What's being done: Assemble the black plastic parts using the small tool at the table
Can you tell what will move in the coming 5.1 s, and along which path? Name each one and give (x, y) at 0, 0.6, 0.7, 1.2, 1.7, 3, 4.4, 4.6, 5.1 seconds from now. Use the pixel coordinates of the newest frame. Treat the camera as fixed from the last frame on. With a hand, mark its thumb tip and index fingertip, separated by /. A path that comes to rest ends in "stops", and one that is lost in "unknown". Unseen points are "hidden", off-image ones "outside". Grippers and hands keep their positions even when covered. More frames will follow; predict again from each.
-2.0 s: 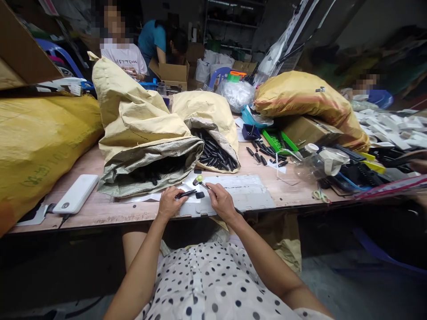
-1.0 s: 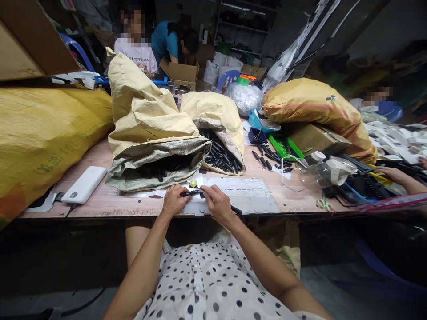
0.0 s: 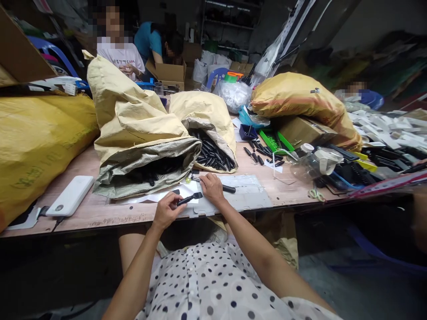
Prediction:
small mallet with black handle: (211, 184) (210, 184) (210, 184) (211, 184) (211, 184) (206, 200) (202, 186) stops
black plastic part: hidden hidden hidden hidden (175, 193) (183, 196) (182, 197) (183, 203) hidden
left hand: (186, 205)/(184, 203) (189, 236)/(190, 233) (190, 224)/(189, 228) (152, 182)/(148, 186) (176, 195)/(175, 192) (180, 199)/(182, 195) (181, 198)/(181, 196) (183, 207)/(184, 206) (181, 238)/(184, 236)
right hand: (201, 181)/(198, 178) (201, 181)/(197, 178) (201, 181)/(197, 178) (200, 181)/(197, 178) (200, 181)/(197, 179) (200, 196)/(191, 188) (193, 184)/(188, 181) stops

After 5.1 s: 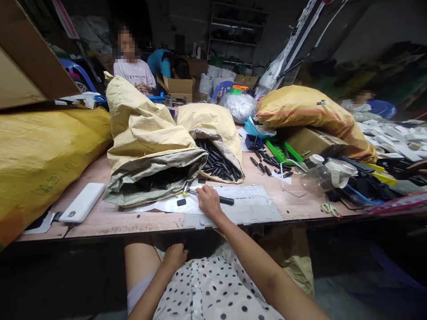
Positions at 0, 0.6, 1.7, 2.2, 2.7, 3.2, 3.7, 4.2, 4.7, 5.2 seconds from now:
small mallet with black handle: (208, 196) (208, 196) (211, 199) (211, 208) (207, 212) (210, 192) stops
black plastic part: hidden hidden (184, 204) (184, 203) (183, 204) (185, 205) (197, 243) hidden hidden hidden
left hand: (185, 250)/(189, 248) (144, 185)/(141, 187) (184, 207)/(186, 202) (185, 206)/(186, 202) (184, 206)/(186, 204) (185, 206)/(186, 203) (196, 243)/(200, 239) (191, 253)/(196, 243) (157, 189)/(163, 180) (172, 191)/(173, 187)
right hand: (198, 194)/(194, 191) (198, 194)/(195, 191) (201, 193)/(196, 189) (203, 205)/(195, 198) (198, 209)/(190, 202) (200, 189)/(195, 186) stops

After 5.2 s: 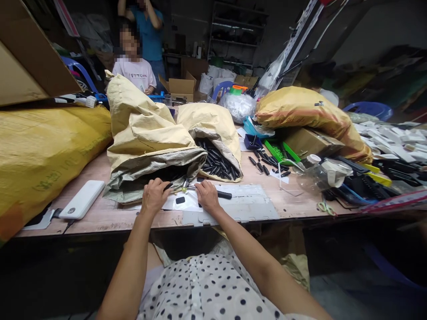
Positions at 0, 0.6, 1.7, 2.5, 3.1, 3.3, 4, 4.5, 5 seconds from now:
small mallet with black handle: (207, 191) (210, 192) (202, 209) (207, 191) (216, 190) stops
beige sack with gray folded rim: (147, 147) (147, 147) (147, 147) (147, 147) (147, 147) (147, 147) (154, 140) (159, 135) hidden
black plastic part: (167, 187) (183, 201) (184, 200) (187, 207) (193, 244) hidden hidden hidden hidden
left hand: (171, 189)/(172, 186) (182, 204)/(183, 199) (186, 204)/(185, 197) (186, 210)/(186, 207) (192, 246)/(194, 243) (186, 249)/(188, 242) unknown
right hand: (197, 189)/(193, 186) (200, 188)/(196, 181) (194, 205)/(186, 194) (196, 189)/(191, 183) (207, 186)/(203, 181) stops

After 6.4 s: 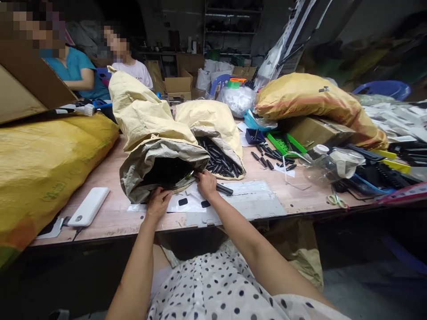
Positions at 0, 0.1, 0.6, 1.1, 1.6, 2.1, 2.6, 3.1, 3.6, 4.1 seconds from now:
small mallet with black handle: (211, 183) (209, 182) (213, 188) (215, 192) (223, 214) (221, 225) (221, 225) (225, 205) (229, 203) (228, 202)
black plastic part: hidden hidden hidden hidden (198, 210) (197, 212) (197, 211) (197, 211) (200, 226) hidden
left hand: (169, 193)/(172, 193) (169, 191)/(171, 191) (165, 191)/(168, 186) (165, 199)/(168, 196) (197, 210)/(198, 206) (197, 211)/(199, 208) (199, 212)/(200, 210) (199, 213)/(200, 210) (202, 227)/(203, 225) (196, 250)/(199, 242)
right hand: (200, 178)/(196, 176) (199, 177)/(195, 176) (207, 187)/(202, 181) (212, 193)/(208, 188) (223, 217)/(216, 209) (222, 229)/(213, 213) (222, 231)/(212, 215) (228, 210)/(220, 200) (227, 203)/(221, 194) (226, 203)/(221, 193)

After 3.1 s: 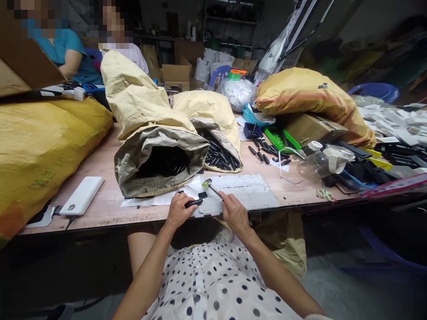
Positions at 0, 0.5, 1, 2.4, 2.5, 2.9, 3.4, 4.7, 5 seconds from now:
small mallet with black handle: (221, 197) (225, 196) (224, 194) (224, 193) (224, 193) (218, 206) (219, 204) (227, 190) (226, 190)
black plastic part: (193, 203) (196, 216) hidden hidden hidden hidden hidden hidden hidden
left hand: (195, 204)/(196, 201) (198, 217)/(199, 216) (191, 239)/(194, 232) (193, 196)/(195, 190) (193, 196)/(194, 192) (192, 196)/(195, 194) (193, 198)/(195, 197) (195, 201)/(195, 200) (198, 203)/(199, 204)
right hand: (224, 202)/(216, 192) (223, 195)/(217, 186) (222, 195)/(217, 186) (221, 191)/(218, 188) (223, 190)/(219, 189) (208, 199)/(210, 199) (214, 201)/(210, 202) (221, 186)/(218, 183) (220, 186)/(218, 184)

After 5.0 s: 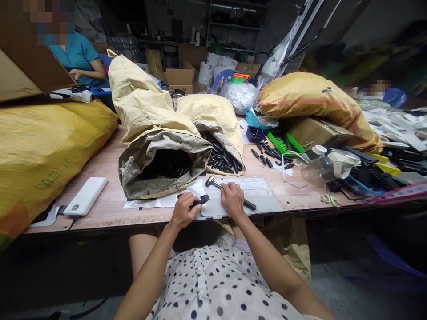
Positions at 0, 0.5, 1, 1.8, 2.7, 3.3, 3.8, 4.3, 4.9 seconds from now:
small mallet with black handle: (229, 193) (229, 193) (228, 193) (228, 192) (215, 207) (215, 208) (215, 208) (221, 198) (221, 199)
left hand: (200, 206)/(201, 207) (198, 239)/(199, 237) (173, 169)/(172, 174) (193, 195)/(193, 195) (188, 200)/(190, 195) (189, 198)/(191, 196) (189, 198)/(191, 196) (186, 196)/(190, 194) (185, 194)/(190, 194)
right hand: (223, 189)/(220, 186) (222, 189)/(220, 186) (221, 189)/(218, 186) (221, 189)/(218, 186) (208, 203)/(200, 193) (211, 203)/(200, 193) (210, 203)/(200, 193) (217, 196)/(209, 187) (216, 195)/(210, 186)

